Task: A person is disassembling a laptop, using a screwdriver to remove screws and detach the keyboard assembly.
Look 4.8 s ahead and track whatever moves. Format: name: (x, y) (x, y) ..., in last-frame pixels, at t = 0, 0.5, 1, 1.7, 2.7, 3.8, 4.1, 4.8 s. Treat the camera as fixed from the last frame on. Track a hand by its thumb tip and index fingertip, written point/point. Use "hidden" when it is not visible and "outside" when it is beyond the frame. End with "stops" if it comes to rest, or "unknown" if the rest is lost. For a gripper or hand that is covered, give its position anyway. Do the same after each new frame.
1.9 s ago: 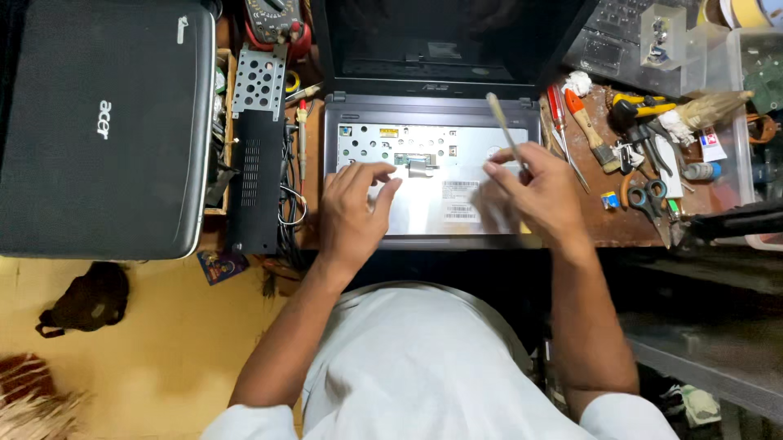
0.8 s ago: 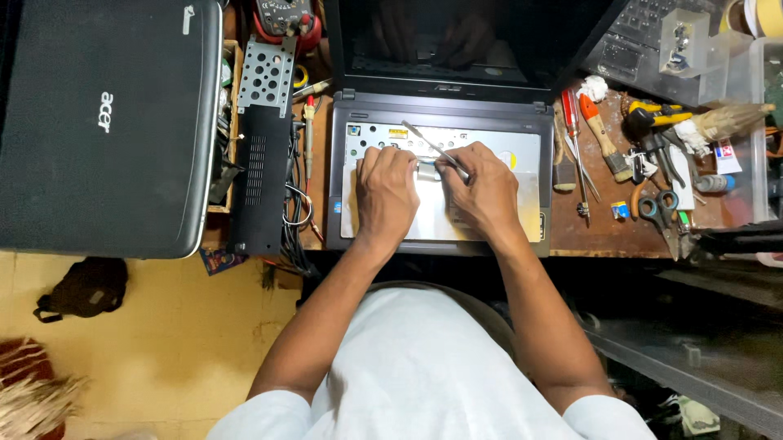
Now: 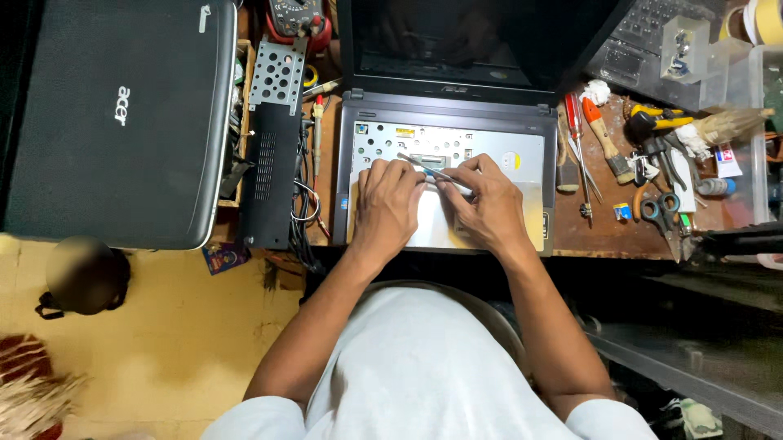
laptop keyboard with silver backing: (440, 216) (436, 221) (288, 156) (277, 128) (281, 130) (285, 135) stops
thin metal pry tool: (433, 174) (429, 216) (329, 157) (294, 103) (302, 109) (570, 121) (640, 133) (646, 160)
left hand: (423, 184)/(423, 182) (421, 260)/(412, 186) (327, 213)/(256, 190) (322, 182)/(292, 137) (324, 177)/(299, 147) (405, 171)/(388, 147) (446, 169)/(440, 144) (515, 204)/(513, 184)
right hand: (445, 184)/(439, 177) (452, 261)/(461, 184) (339, 165)/(365, 129) (303, 125)/(303, 103) (312, 134)/(325, 107) (545, 159)/(537, 148) (583, 176)/(588, 160) (592, 194)/(591, 195)

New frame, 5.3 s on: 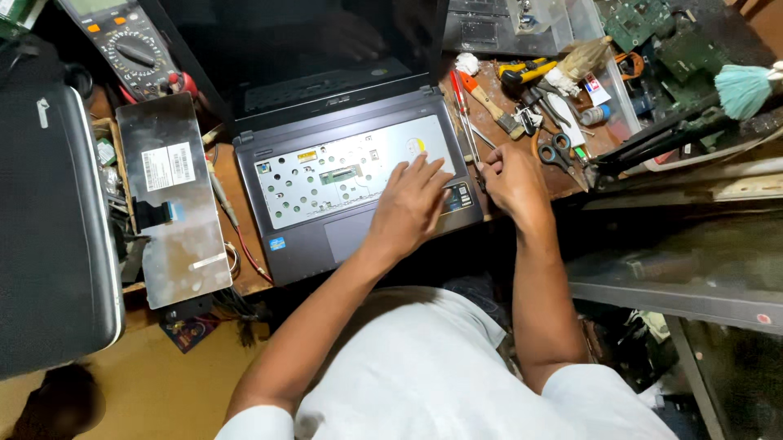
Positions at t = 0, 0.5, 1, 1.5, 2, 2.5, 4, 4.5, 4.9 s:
thin metal pry tool: (483, 137) (479, 155) stops
red-handled screwdriver: (465, 116) (478, 120) (511, 91) (460, 94) (465, 94) (465, 87) (514, 88) (427, 105) (386, 116)
left hand: (451, 193)/(453, 176) (475, 183)/(493, 157) (477, 188)/(496, 165) (360, 175)/(363, 151) (292, 190)/(290, 169) (268, 200)/(273, 176) (327, 165)/(334, 150) (339, 163)/(338, 136) (378, 161)/(378, 131)
right hand: (481, 167)/(488, 164) (499, 159)/(498, 155) (524, 134)/(514, 140) (475, 127)/(465, 142) (477, 123)/(464, 139) (479, 125)/(466, 139) (451, 100)/(460, 89) (386, 132)/(391, 128) (372, 143)/(375, 137)

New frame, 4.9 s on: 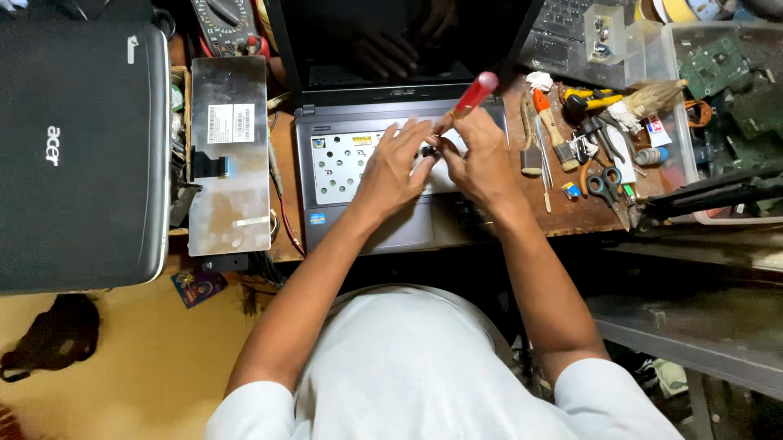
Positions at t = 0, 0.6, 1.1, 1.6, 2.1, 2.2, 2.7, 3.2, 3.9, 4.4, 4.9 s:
red-handled screwdriver: (455, 115) (461, 102) (456, 100) (454, 97) (461, 96) (459, 90) (454, 97) (450, 95) (456, 98) (448, 97) (449, 101)
left hand: (433, 158)/(438, 128) (443, 133)/(439, 142) (447, 135)/(443, 147) (440, 132)/(440, 143) (440, 133)/(449, 125) (437, 131)/(443, 137) (435, 136)/(443, 141) (435, 133)/(441, 138) (441, 139)/(445, 133) (438, 138)/(445, 125) (441, 137)/(442, 138)
right hand: (434, 139)/(439, 134) (483, 52)/(474, 90) (474, 89)/(459, 79) (492, 70)/(442, 79) (494, 48)/(448, 71) (514, 53)/(458, 64) (475, 58)/(460, 71) (476, 58)/(462, 59) (509, 36)/(450, 62) (474, 57)/(455, 57) (486, 54)/(445, 79)

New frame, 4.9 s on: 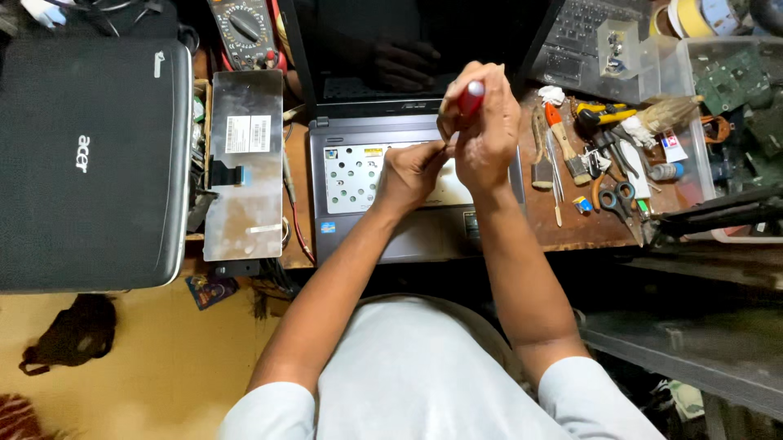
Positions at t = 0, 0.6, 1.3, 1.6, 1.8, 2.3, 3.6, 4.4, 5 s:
red-handled screwdriver: (460, 117) (459, 118) (466, 120) (465, 128) (470, 110) (478, 120) (513, 113) (493, 110) (477, 99)
left hand: (452, 152)/(453, 153) (447, 146)/(446, 154) (455, 157)/(443, 141) (440, 174)/(428, 162) (441, 172)/(428, 159) (437, 173)/(428, 162) (416, 149)/(426, 118) (418, 152)/(433, 135) (443, 136)/(450, 138)
right hand: (496, 75)/(456, 98) (520, 84)/(449, 87) (444, 133)/(441, 129) (440, 139)/(441, 138) (454, 127)/(438, 122) (452, 138)/(447, 122) (478, 119)/(483, 117) (464, 121)/(464, 123) (454, 103)/(457, 91)

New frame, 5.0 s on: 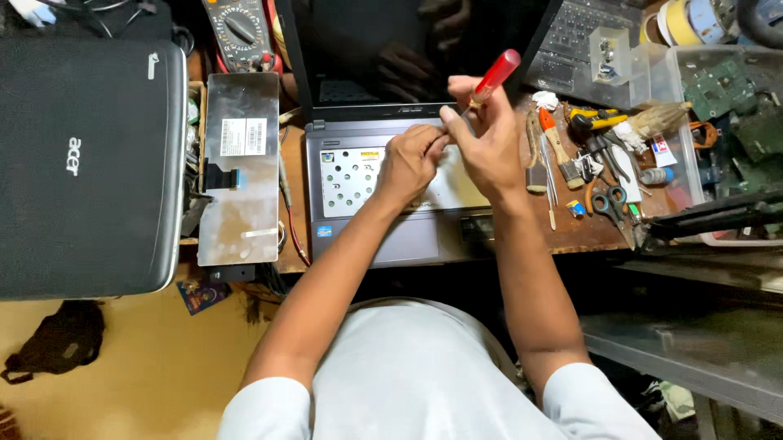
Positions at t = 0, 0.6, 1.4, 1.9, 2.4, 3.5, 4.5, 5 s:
red-handled screwdriver: (473, 103) (462, 102) (463, 96) (453, 101) (454, 95) (455, 92) (459, 111) (454, 115)
left hand: (439, 139)/(447, 141) (446, 139)/(451, 141) (441, 138)/(450, 131) (438, 137)/(448, 138) (437, 138)/(447, 129) (434, 142)/(437, 149) (431, 165)/(414, 127) (431, 163)/(414, 126)
right hand: (452, 107)/(454, 95) (482, 64)/(460, 115) (499, 80)/(488, 58) (485, 65)/(452, 64) (493, 61)/(447, 57) (483, 43)/(472, 54) (500, 71)/(458, 69) (490, 54)/(442, 81)

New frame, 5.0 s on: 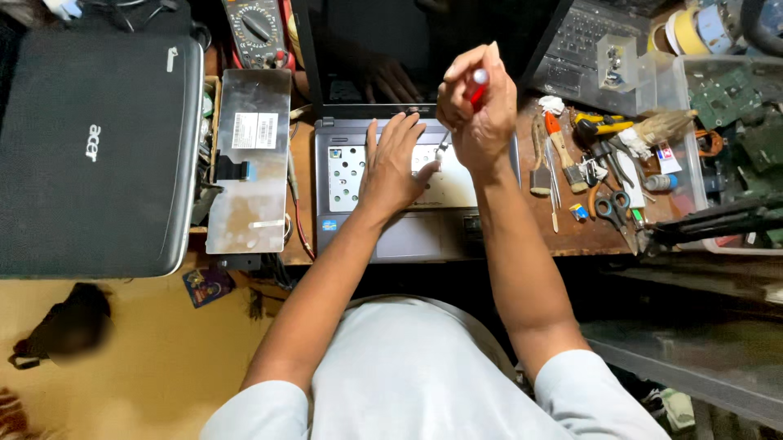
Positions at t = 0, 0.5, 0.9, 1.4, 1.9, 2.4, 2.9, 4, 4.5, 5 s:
red-handled screwdriver: (462, 112) (478, 99) (468, 98) (460, 105) (464, 100) (461, 101) (461, 100) (479, 107) (482, 106) (530, 107)
left hand: (439, 162)/(423, 126) (439, 162)/(424, 126) (442, 156)/(423, 126) (442, 161)/(422, 126) (439, 158)/(423, 126) (439, 159)/(423, 125) (437, 165)/(423, 127) (433, 165)/(427, 131) (433, 165)/(427, 132) (426, 143)/(423, 144)
right hand: (499, 54)/(452, 79) (537, 55)/(491, 55) (507, 50)/(475, 61) (489, 62)/(465, 73) (511, 44)/(461, 73) (508, 72)/(448, 78) (456, 99)/(445, 98) (451, 122)/(452, 118) (461, 120)/(449, 113) (494, 113)/(494, 96)

